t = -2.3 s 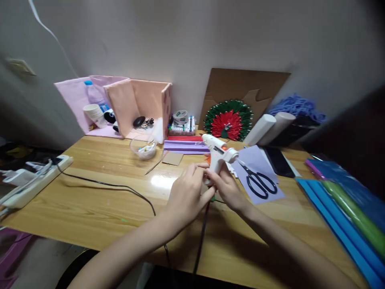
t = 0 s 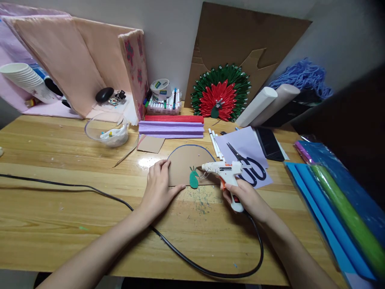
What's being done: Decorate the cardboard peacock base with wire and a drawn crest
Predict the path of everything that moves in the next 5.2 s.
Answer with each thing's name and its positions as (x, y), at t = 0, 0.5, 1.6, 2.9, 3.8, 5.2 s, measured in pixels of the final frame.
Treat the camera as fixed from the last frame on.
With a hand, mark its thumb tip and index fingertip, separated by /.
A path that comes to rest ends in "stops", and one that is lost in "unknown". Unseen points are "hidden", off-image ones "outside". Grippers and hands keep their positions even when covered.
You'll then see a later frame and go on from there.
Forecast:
right hand: (223, 183)/(224, 193) (222, 182)/(224, 194) (225, 181)/(227, 199) (220, 180)/(219, 192) (222, 180)/(228, 199) (221, 180)/(226, 200)

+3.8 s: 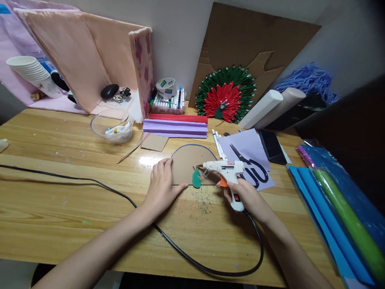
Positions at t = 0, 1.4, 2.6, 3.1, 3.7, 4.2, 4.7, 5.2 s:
white hot glue gun: (229, 171) (232, 170) (224, 172) (226, 172) (239, 174) (244, 161) (63, 145) (50, 146)
semicircular cardboard peacock base: (193, 165) (193, 164) (192, 164) (193, 164) (193, 164) (196, 165) (195, 174) (195, 174)
left hand: (186, 183)/(175, 159) (186, 184)/(176, 159) (187, 184)/(176, 159) (187, 183)/(175, 160) (187, 183)/(176, 159) (185, 182)/(176, 156) (45, 197)/(40, 183) (38, 176)/(48, 170)
right hand: (226, 180)/(231, 200) (225, 181)/(229, 200) (220, 183)/(222, 199) (223, 182)/(228, 203) (230, 186)/(220, 189) (240, 175)/(223, 166) (19, 179)/(48, 161) (26, 167)/(43, 157)

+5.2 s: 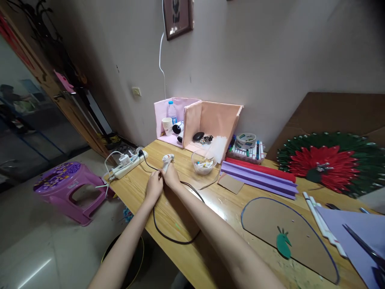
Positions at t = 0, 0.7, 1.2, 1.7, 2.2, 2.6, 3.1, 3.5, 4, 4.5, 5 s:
semicircular cardboard peacock base: (286, 235) (292, 226) (288, 224) stops
left hand: (161, 176)/(164, 175) (255, 201)/(261, 197) (251, 203)/(255, 199) (251, 205)/(256, 201) stops
right hand: (161, 169)/(165, 166) (331, 230)/(326, 231) (320, 235)/(318, 237) (303, 233)/(299, 235) (300, 233)/(296, 234) (309, 240)/(296, 231) (304, 241)/(290, 230) (307, 242)/(292, 230) (305, 242)/(291, 231) (308, 240)/(294, 229) (304, 222)/(302, 222)

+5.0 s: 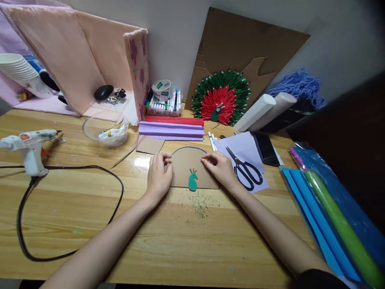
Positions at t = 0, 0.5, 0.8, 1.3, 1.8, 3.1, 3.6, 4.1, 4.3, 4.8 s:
right hand: (203, 160)/(202, 160) (203, 159)/(202, 161) (201, 160)/(201, 162) (204, 158)/(202, 158) (202, 159)/(201, 160) (197, 168)/(193, 170) (201, 172)/(193, 170) (200, 173)/(193, 171) (203, 169)/(195, 168) (190, 144)/(189, 145)

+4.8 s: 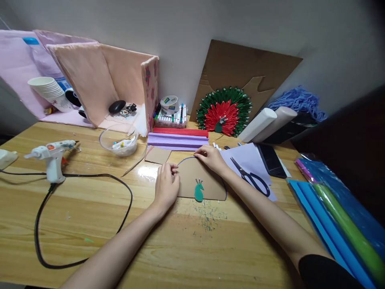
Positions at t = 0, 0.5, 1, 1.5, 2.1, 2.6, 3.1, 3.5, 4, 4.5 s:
right hand: (196, 154)/(195, 155) (195, 154)/(195, 156) (201, 180)/(200, 181) (201, 180)/(198, 181) (206, 185)/(200, 182) (208, 183)/(200, 181) (207, 183)/(200, 182) (208, 184)/(199, 183) (208, 183)/(202, 181) (215, 180)/(208, 180)

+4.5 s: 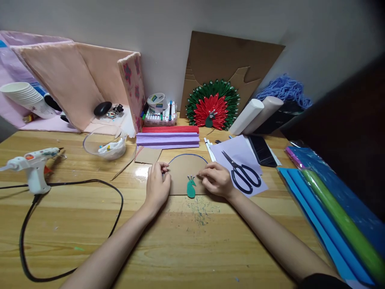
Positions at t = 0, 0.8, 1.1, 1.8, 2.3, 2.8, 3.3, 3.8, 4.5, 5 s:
semicircular cardboard peacock base: (189, 174) (191, 174) (191, 178) (174, 156) (176, 160) (177, 162) (180, 164) (182, 167) (179, 165) (183, 163)
black scissors: (239, 170) (239, 170) (239, 170) (237, 172) (258, 169) (208, 206) (205, 206) (207, 200) (204, 202) (256, 167)
left hand: (165, 174)/(168, 167) (178, 187)/(164, 167) (173, 178)/(165, 174) (154, 157)/(157, 152) (151, 159)/(154, 152) (157, 164)/(159, 159) (160, 166)/(162, 161) (163, 168)/(165, 164) (160, 167)/(162, 163) (156, 160)/(159, 155)
right hand: (205, 176)/(199, 177) (215, 170)/(211, 167) (211, 181)/(211, 172) (243, 172)/(245, 168) (253, 165)/(244, 171) (212, 204)/(203, 222) (201, 205)/(201, 219) (204, 197)/(203, 211) (208, 194)/(199, 213) (252, 162)/(243, 170)

